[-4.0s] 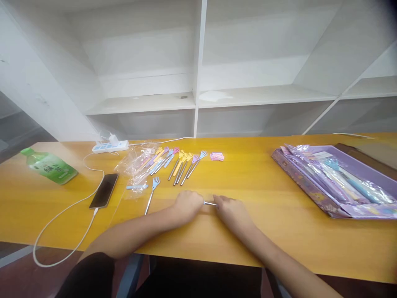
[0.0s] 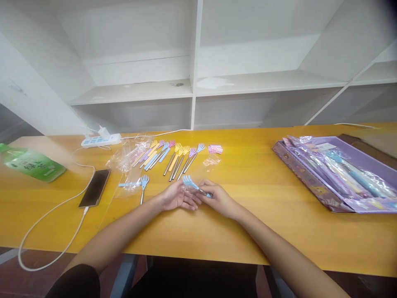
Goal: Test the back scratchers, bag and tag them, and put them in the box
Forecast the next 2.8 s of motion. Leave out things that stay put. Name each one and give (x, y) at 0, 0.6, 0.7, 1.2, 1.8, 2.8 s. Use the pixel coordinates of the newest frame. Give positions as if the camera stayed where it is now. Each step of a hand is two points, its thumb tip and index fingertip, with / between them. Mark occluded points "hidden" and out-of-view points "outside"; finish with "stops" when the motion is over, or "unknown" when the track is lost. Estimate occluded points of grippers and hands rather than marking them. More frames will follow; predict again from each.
blue hand-shaped back scratcher: (200, 190) (208, 187) (208, 189) (214, 185) (213, 187) (217, 172)
long clear plastic bag: (202, 175) (185, 160) (184, 159) (176, 180) (174, 181) (168, 170)
left hand: (191, 181)/(200, 197) (196, 185)/(199, 177) (193, 181)/(199, 178) (195, 198)/(198, 174) (197, 198)/(198, 179) (184, 174)/(180, 164)
right hand: (196, 194)/(196, 200) (195, 194)/(196, 179) (195, 193)/(195, 180) (203, 185)/(203, 184) (202, 186)/(202, 187) (218, 175)/(211, 171)

